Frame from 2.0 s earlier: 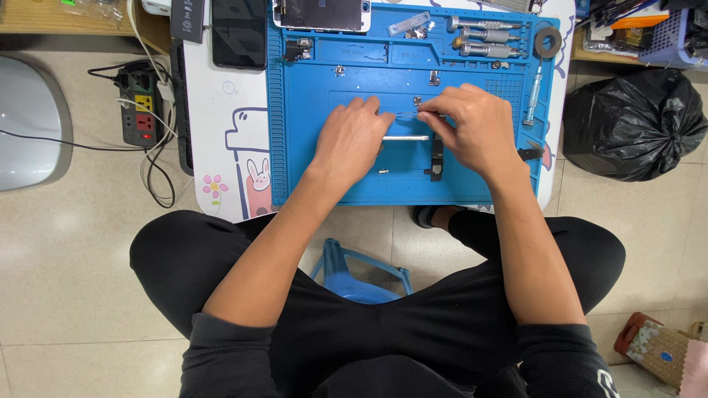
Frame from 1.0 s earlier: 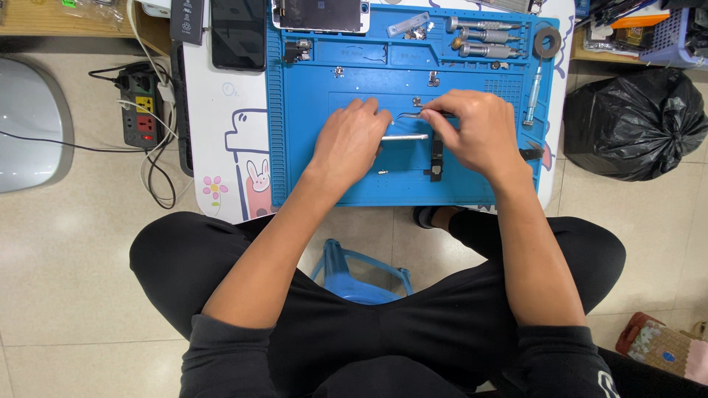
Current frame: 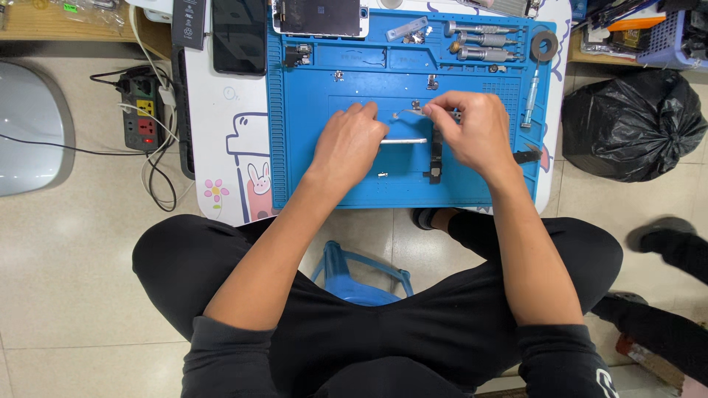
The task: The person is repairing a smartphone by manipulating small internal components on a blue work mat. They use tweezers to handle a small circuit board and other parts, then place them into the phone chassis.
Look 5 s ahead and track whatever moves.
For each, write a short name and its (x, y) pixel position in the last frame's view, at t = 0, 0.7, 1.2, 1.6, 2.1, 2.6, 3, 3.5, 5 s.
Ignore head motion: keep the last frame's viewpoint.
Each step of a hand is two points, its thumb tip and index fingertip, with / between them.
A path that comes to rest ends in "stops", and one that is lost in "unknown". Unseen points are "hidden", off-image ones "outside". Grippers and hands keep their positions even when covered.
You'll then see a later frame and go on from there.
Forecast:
curved metal tweezers: (428, 113) (442, 73) (440, 78) (439, 77) (438, 79) (485, 62) (519, 120) (506, 120) (506, 126)
light blue precision screwdriver: (531, 97) (531, 97) (531, 97) (531, 97) (531, 97) (531, 97) (531, 97) (531, 97) (427, 136)
tiny silver metal bracket: (395, 115) (411, 76) stops
left hand: (371, 145)/(375, 138) (361, 138)/(372, 144) (362, 137)/(370, 146) (364, 138)/(371, 146) (365, 137)/(371, 145) (380, 145)/(375, 140) (374, 140)/(378, 137) (365, 126)/(371, 138) (375, 134)/(380, 131)
right hand: (432, 104)/(424, 108) (439, 67)/(444, 71) (440, 74)/(446, 81) (442, 72)/(445, 76) (439, 73)/(442, 78) (487, 69)/(485, 65) (516, 125)/(519, 118) (512, 109)/(519, 112) (409, 127)/(408, 131)

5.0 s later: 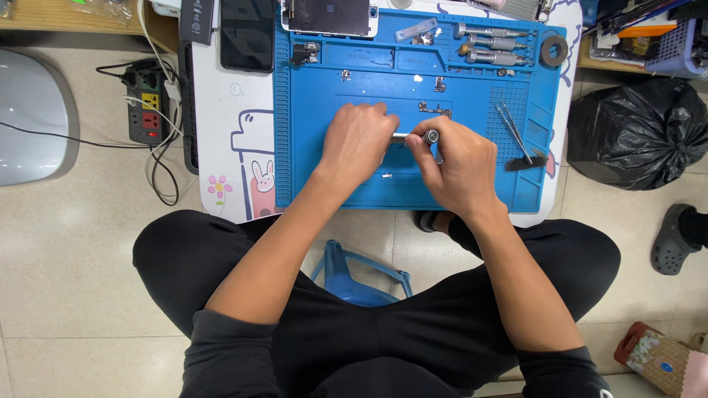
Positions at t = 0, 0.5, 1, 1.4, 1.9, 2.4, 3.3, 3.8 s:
light blue precision screwdriver: (433, 140) (424, 139) (423, 140) (424, 141) (423, 141) (421, 140) (413, 136) (405, 129)
right hand: (414, 131)/(413, 134) (408, 134)/(409, 136) (408, 134)/(409, 136) (409, 134)/(408, 137) (408, 135)/(408, 138) (407, 135)/(409, 137) (408, 132)/(407, 129) (406, 129)/(402, 122)

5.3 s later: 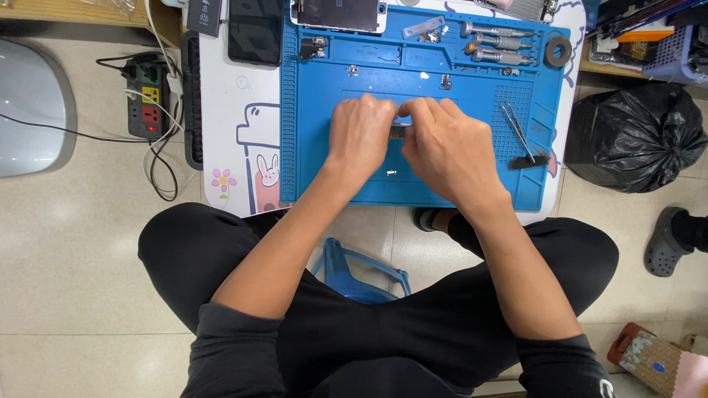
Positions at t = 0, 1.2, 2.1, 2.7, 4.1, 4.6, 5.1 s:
light blue precision screwdriver: (405, 121) (411, 120) (408, 120) (411, 120) (419, 129) (436, 128) (506, 79)
right hand: (409, 122)/(409, 117) (411, 117)/(416, 117) (407, 120)/(411, 119) (412, 119)/(415, 116) (411, 124)/(411, 114) (420, 122)/(419, 110) (501, 78)/(511, 77)

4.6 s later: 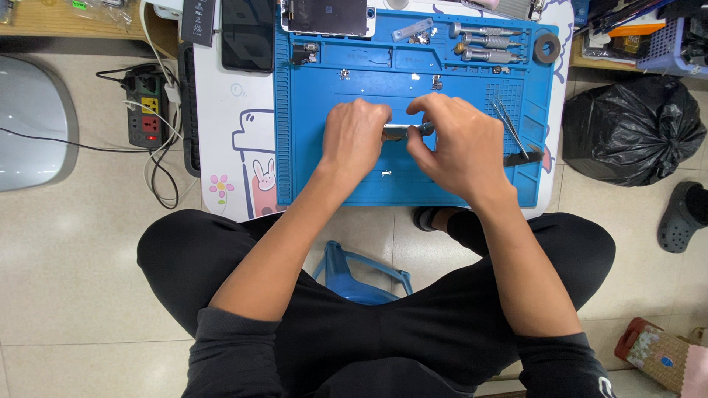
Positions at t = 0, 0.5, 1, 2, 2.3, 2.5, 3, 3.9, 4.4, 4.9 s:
light blue precision screwdriver: (426, 128) (493, 77) (480, 30) hidden hidden hidden hidden (479, 30) (566, 76) (547, 99)
right hand: (410, 123)/(408, 111) (487, 77)/(497, 75) (483, 31)/(478, 30) (442, 54)/(438, 46) (433, 52)/(434, 51) (434, 47)/(436, 45) (438, 50)/(441, 50) (474, 39)/(478, 32) (564, 70)/(563, 62) (537, 73)/(549, 73)

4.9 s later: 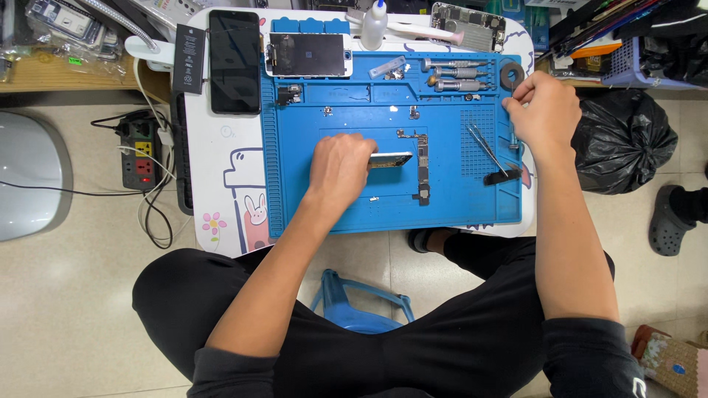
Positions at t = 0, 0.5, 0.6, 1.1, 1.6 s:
curved metal tweezers: (487, 150) (484, 144) (484, 144) (419, 181) (409, 176)
left hand: (357, 157)/(364, 161) (364, 165)/(366, 163) stops
right hand: (505, 100)/(516, 99) (480, 145)/(485, 140) (482, 143)/(486, 141) (416, 180)/(418, 177) (410, 175)/(411, 172)

